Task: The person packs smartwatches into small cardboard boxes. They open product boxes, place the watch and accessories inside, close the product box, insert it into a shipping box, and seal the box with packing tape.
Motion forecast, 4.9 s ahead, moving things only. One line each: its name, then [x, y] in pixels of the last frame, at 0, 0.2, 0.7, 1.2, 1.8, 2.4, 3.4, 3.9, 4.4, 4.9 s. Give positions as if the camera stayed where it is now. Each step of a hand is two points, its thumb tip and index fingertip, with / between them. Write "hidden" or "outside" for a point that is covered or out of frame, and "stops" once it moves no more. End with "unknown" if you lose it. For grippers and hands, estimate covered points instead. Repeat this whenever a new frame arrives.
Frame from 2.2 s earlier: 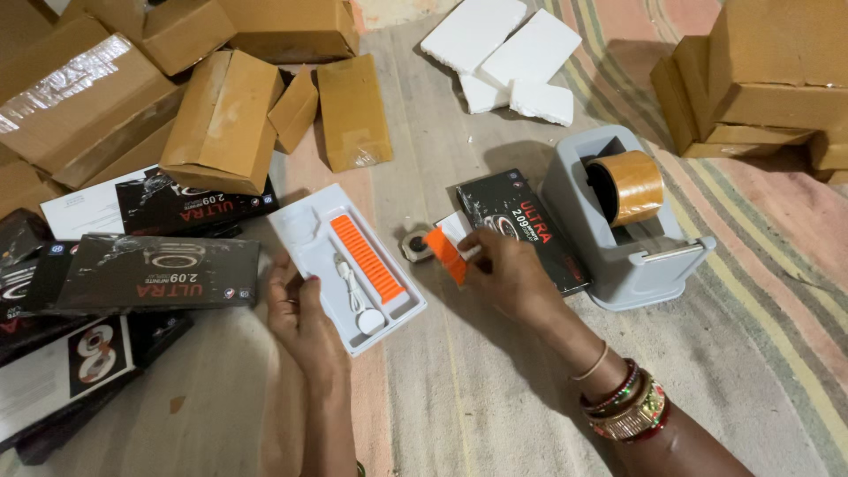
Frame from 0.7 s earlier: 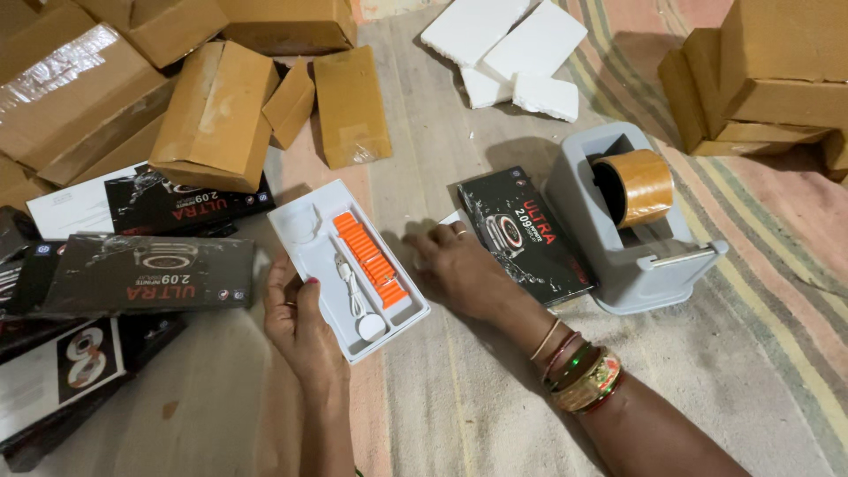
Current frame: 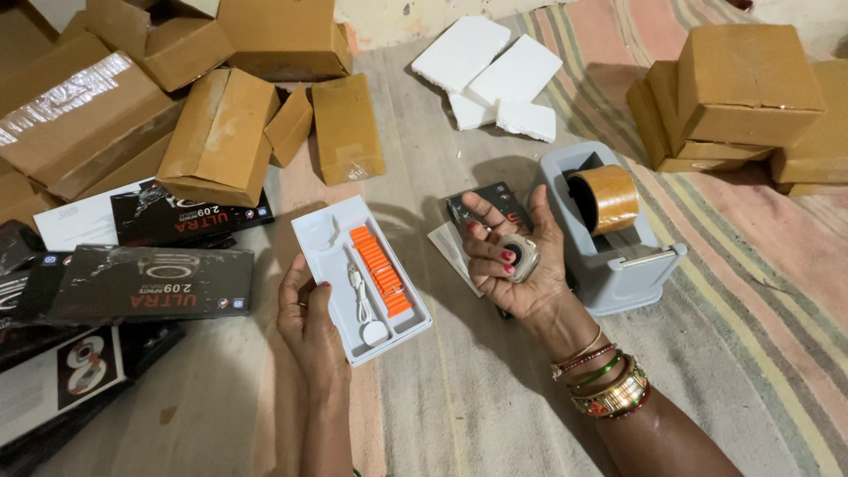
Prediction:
white plastic watch tray: [362, 280] [362, 279] [367, 280] [407, 311] [445, 320] [450, 331] [389, 312] [395, 312] [363, 312] [377, 311]
silver smartwatch body: [517, 256] [519, 256] [502, 261] [480, 299] [449, 240] [423, 268] [349, 272] stops
black ULTRA smartwatch box: [493, 215] [493, 215] [493, 215] [493, 215] [493, 215] [493, 215] [493, 215] [474, 242] [479, 248] [433, 271]
left hand: [324, 287]/[309, 256] [324, 287]/[307, 256] [329, 285]/[315, 255] [380, 298]/[377, 262] [417, 316]/[392, 262] [418, 327]/[398, 282] [356, 310]/[341, 283] [359, 314]/[340, 286] [328, 317]/[299, 290] [350, 315]/[318, 284]
right hand: [548, 183]/[470, 200] [550, 174]/[468, 196] [529, 209]/[478, 227] [460, 296]/[459, 289] [461, 233]/[470, 229] [431, 274]/[435, 270] [423, 285]/[404, 269] [455, 262]/[503, 220] [456, 274]/[498, 217] [439, 311]/[458, 233]

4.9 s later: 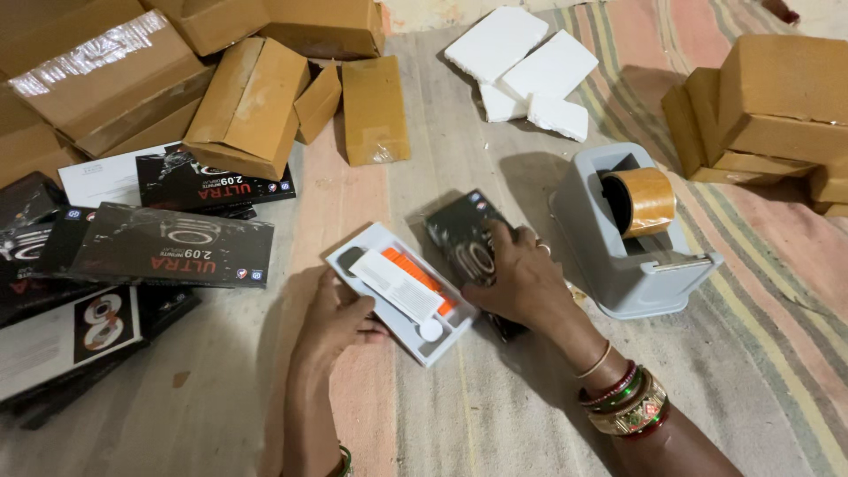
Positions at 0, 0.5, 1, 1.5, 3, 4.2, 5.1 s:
black ULTRA smartwatch box: [482, 254] [424, 293] [435, 296] [468, 233] [590, 119] [616, 158] [570, 243]
brown cardboard shipping box: [246, 107] [246, 107] [246, 107] [246, 107] [484, 289] [517, 295] [493, 307]
left hand: [376, 296]/[344, 263] [397, 286]/[384, 251] [403, 280]/[379, 255] [335, 203]/[302, 204] [417, 343]/[418, 326] [472, 311]/[472, 310] [442, 336]/[430, 317]
right hand: [466, 299]/[491, 223] [422, 347]/[438, 260] [433, 302]/[458, 239] [485, 229]/[479, 235] [610, 158]/[605, 135] [601, 197]/[591, 155] [566, 263]/[536, 215]

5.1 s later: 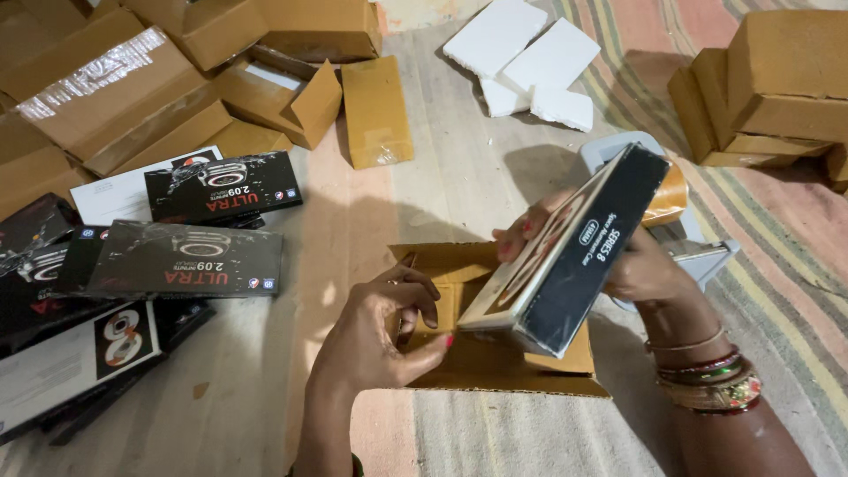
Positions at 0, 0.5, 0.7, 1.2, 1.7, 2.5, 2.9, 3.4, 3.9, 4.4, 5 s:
black ULTRA smartwatch box: [567, 252] [438, 289] [438, 290] [483, 295] [484, 316] [476, 318] [481, 318] [484, 294] [484, 294] [484, 294] hidden
brown cardboard shipping box: [493, 318] [500, 329] [500, 334] [493, 327] [485, 328] [484, 330] [491, 330] [496, 316] [489, 320] [489, 328] [445, 301]
left hand: [445, 346]/[431, 327] [443, 381]/[435, 297] [443, 377]/[434, 300] [416, 337]/[372, 327] [415, 335]/[413, 292] [425, 332]/[422, 286] [428, 327]/[423, 280] [450, 350]/[443, 263] [440, 327]/[416, 259] [435, 326]/[409, 259] [440, 355]/[422, 248]
right hand: [566, 271]/[533, 222] [489, 291]/[473, 272] [492, 287]/[464, 269] [497, 289]/[456, 252] [520, 291]/[497, 271] [545, 301]/[511, 295] [521, 298]/[501, 272] [576, 223]/[575, 203] [558, 289]/[567, 267] [575, 380]/[535, 232] [505, 334]/[467, 214]

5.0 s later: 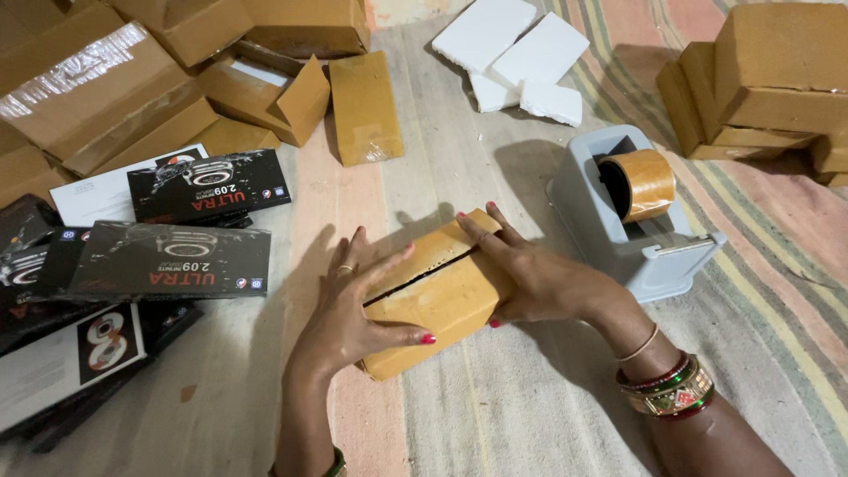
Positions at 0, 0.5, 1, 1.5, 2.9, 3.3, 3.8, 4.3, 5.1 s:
brown cardboard shipping box: [435, 294] [430, 285] [426, 274] [435, 275] [432, 283] [427, 288] [420, 290] [425, 287] [437, 288]
strip of packing tape: hidden hidden hidden hidden [694, 283] [432, 271] [412, 283] stops
left hand: [431, 349]/[412, 242] [467, 344]/[438, 245] [472, 327]/[433, 244] [473, 331]/[427, 256] [452, 334]/[420, 274] [436, 340]/[407, 284] [435, 337]/[405, 285] [435, 341]/[406, 287] [436, 341]/[385, 251]
right hand: [495, 326]/[456, 207] [499, 330]/[451, 223] [498, 308]/[472, 232] [665, 227]/[692, 256] [699, 312]/[709, 305] [464, 253]/[468, 228] [426, 275]/[428, 268] [420, 274]/[432, 232] [385, 249]/[390, 195]

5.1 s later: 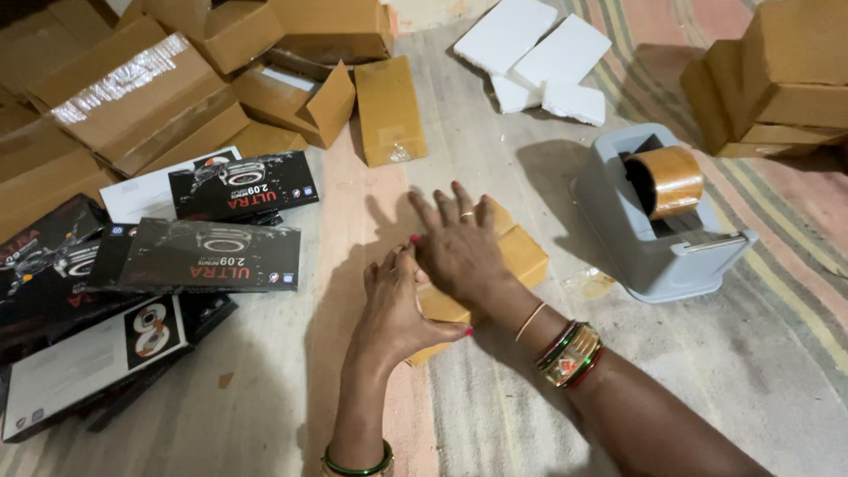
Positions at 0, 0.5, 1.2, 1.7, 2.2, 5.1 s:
brown cardboard shipping box: [464, 281] [461, 281] [451, 281] [454, 281] [468, 231] hidden
strip of packing tape: [436, 278] [435, 279] [453, 264] [453, 264] hidden hidden
left hand: [463, 332]/[412, 245] [461, 336]/[389, 224] [460, 313]/[387, 230] [413, 309]/[401, 282] [426, 278]/[400, 234] [300, 262]/[260, 263]
right hand: [412, 243]/[416, 191] [418, 236]/[434, 183] [472, 201]/[500, 186] [483, 228]/[506, 230] [542, 221]/[523, 176] [846, 30]/[847, 18]

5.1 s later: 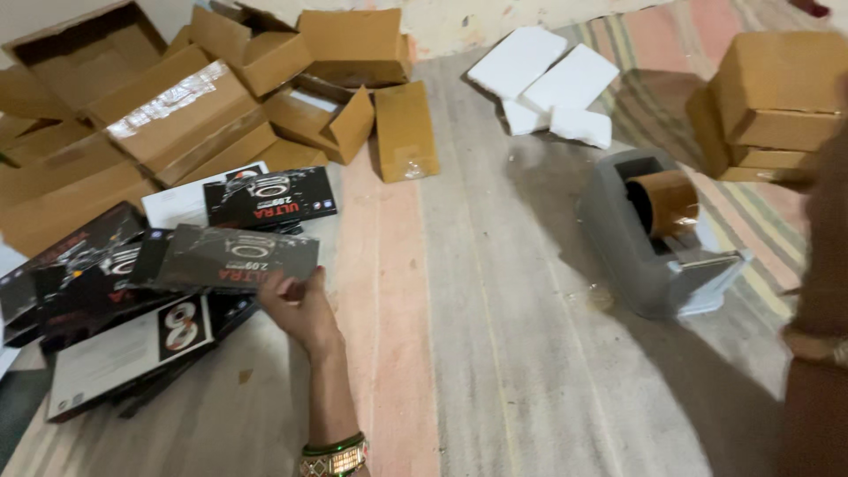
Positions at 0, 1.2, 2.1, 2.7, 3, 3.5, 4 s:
glossy black ULTRA smartwatch box: [238, 260] [450, 263] [421, 263] [480, 221] [540, 180] [549, 176] [592, 142]
flat yellow-brown cardboard box: [405, 131] [405, 131] [405, 131] [405, 131] [425, 117] [433, 99] [494, 245]
left hand: [320, 270]/[284, 269] [448, 273]/[459, 281] [361, 265]/[391, 249] [402, 240]/[357, 223] [447, 169]/[381, 152] [437, 130]/[427, 145] [468, 291]/[457, 290]
right hand: [822, 73]/[824, 62] [461, 323]/[467, 251] [449, 339]/[440, 253] [502, 247]/[497, 247] [541, 221]/[534, 220] [544, 213]/[538, 213] [602, 188]/[606, 166]

